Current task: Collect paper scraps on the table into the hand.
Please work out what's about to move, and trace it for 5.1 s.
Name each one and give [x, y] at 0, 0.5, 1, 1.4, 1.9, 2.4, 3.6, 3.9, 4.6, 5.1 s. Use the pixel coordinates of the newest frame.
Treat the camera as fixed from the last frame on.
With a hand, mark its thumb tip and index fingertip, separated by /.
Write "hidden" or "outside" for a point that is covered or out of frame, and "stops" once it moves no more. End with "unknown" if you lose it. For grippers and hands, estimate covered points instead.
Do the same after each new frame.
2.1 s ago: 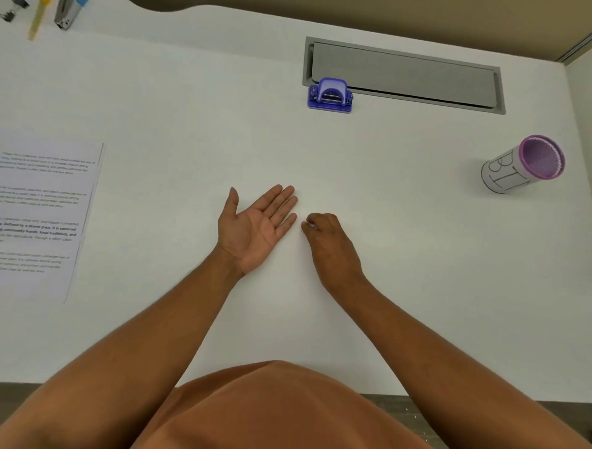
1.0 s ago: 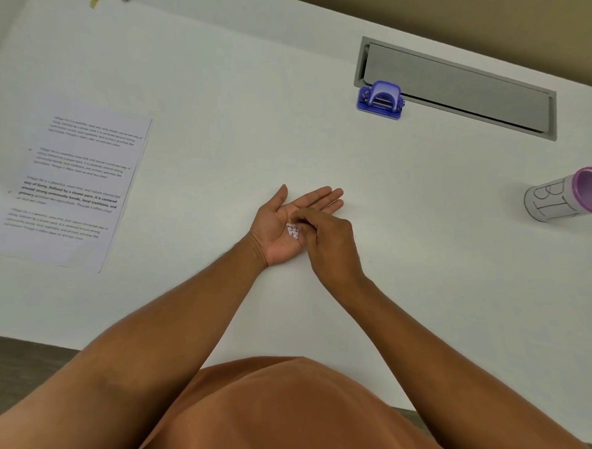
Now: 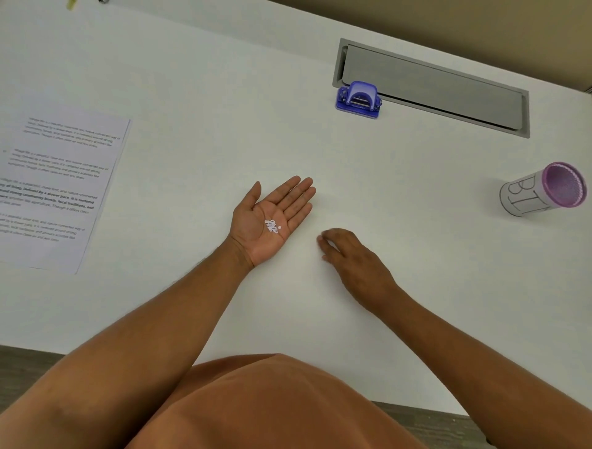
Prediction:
small white paper scraps: [272, 226] [280, 231] [292, 237] [297, 238] [289, 215] [288, 214] [294, 228] [297, 234] [283, 213] [277, 214]
left hand: [268, 184]/[301, 187] [276, 190]/[309, 192] [291, 199]/[327, 201] [298, 198]/[333, 202] [296, 177]/[328, 184] [297, 175]/[329, 185] [308, 197]/[340, 207] [311, 200]/[342, 209] [292, 179]/[321, 184] [286, 179]/[316, 184]
right hand: [335, 258]/[322, 238] [334, 247]/[330, 248] [301, 239]/[295, 232] [306, 227]/[302, 215] [344, 267]/[347, 255] [324, 247]/[330, 229] [299, 229]/[303, 219] [302, 232]/[309, 216] [328, 256]/[327, 239] [320, 249]/[323, 245]

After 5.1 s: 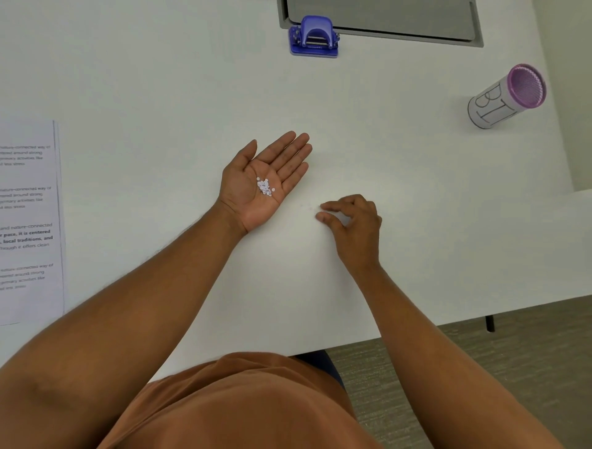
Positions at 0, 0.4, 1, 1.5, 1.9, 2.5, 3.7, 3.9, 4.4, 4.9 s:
small white paper scraps: [265, 187] [260, 184] [261, 185] [263, 188] [269, 194] [277, 196] [260, 223] [264, 226] [267, 227] [284, 227]
left hand: [265, 146]/[297, 144] [260, 143]/[293, 141] [259, 144]/[292, 142] [261, 149]/[294, 146] [268, 152]/[301, 151] [270, 153]/[306, 147] [238, 191]/[259, 166] [239, 194]/[261, 169] [243, 197]/[263, 171] [263, 195]/[285, 169]
right hand: [319, 212]/[320, 207] [329, 201]/[324, 197] [304, 210]/[324, 187] [302, 204]/[314, 184] [297, 195]/[312, 187] [296, 173]/[295, 169] [313, 201]/[306, 192] [306, 203]/[304, 194] [309, 195]/[309, 201] [309, 223]/[286, 221]

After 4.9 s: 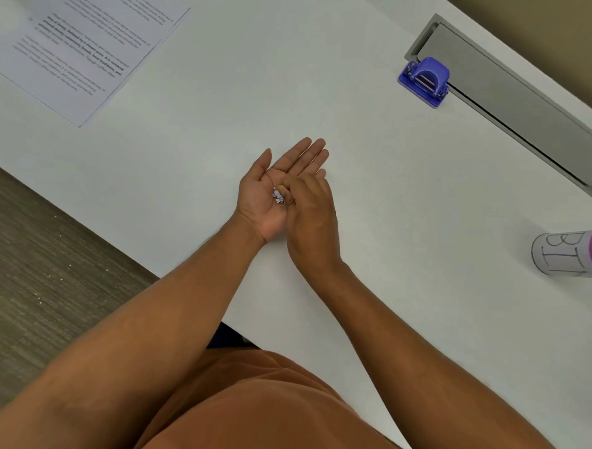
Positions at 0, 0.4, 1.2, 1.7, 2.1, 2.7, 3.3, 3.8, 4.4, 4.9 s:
small white paper scraps: [278, 196] [277, 195] [258, 180] [263, 182] [268, 188] [265, 192] [246, 179] [252, 185] [267, 199] [236, 177]
left hand: [280, 155]/[316, 151] [279, 151]/[316, 148] [254, 137]/[288, 132] [258, 139]/[293, 135] [266, 146]/[300, 141] [262, 148]/[297, 143] [240, 139]/[274, 132] [246, 142]/[281, 136] [268, 158]/[305, 154] [230, 135]/[267, 127]
right hand: [290, 192]/[279, 184] [285, 185]/[280, 178] [317, 189]/[318, 181] [318, 183]/[322, 188] [285, 186]/[281, 190] [303, 180]/[299, 174] [321, 188]/[319, 188] [328, 190]/[324, 193] [278, 193]/[278, 186] [365, 195]/[358, 182]

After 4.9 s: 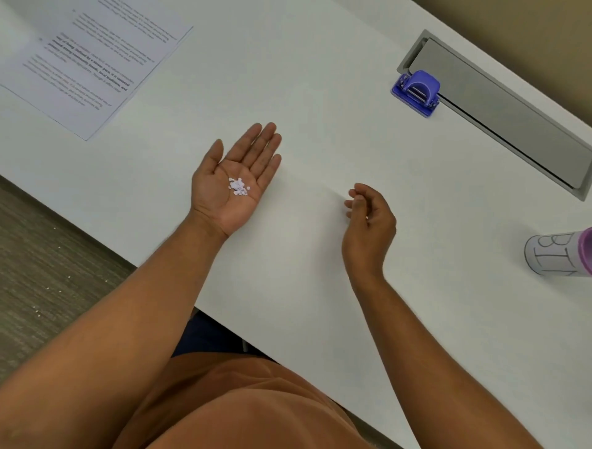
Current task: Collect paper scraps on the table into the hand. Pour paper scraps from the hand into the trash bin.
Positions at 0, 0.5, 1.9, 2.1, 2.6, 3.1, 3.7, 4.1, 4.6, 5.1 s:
small white paper scraps: [239, 186] [257, 161] [258, 162] [275, 167] [428, 207] [579, 246] outside outside outside outside
left hand: [232, 146]/[267, 138] [260, 117]/[294, 114] [269, 121]/[303, 123] [288, 127]/[323, 130] [442, 164]/[485, 170] [587, 203]/outside outside outside outside outside
right hand: [363, 201]/[356, 189] [335, 197]/[331, 190] [341, 194]/[341, 194] [360, 192]/[358, 195] [498, 240]/[499, 246] outside outside outside outside outside

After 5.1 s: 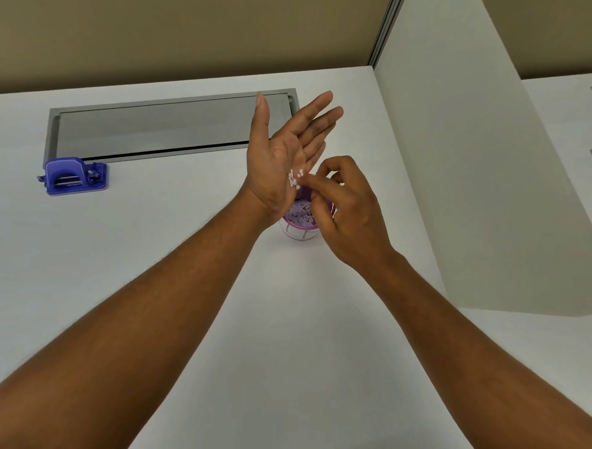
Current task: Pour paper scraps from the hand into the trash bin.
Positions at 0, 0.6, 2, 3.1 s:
small white paper scraps: [295, 179] [300, 213] stops
left hand: [263, 106]/[321, 109] [261, 106]/[313, 102] [262, 104]/[309, 93] [265, 106]/[315, 95]
right hand: [313, 190]/[310, 172] [305, 202]/[303, 181] [324, 197]/[307, 180] [331, 189]/[312, 181]

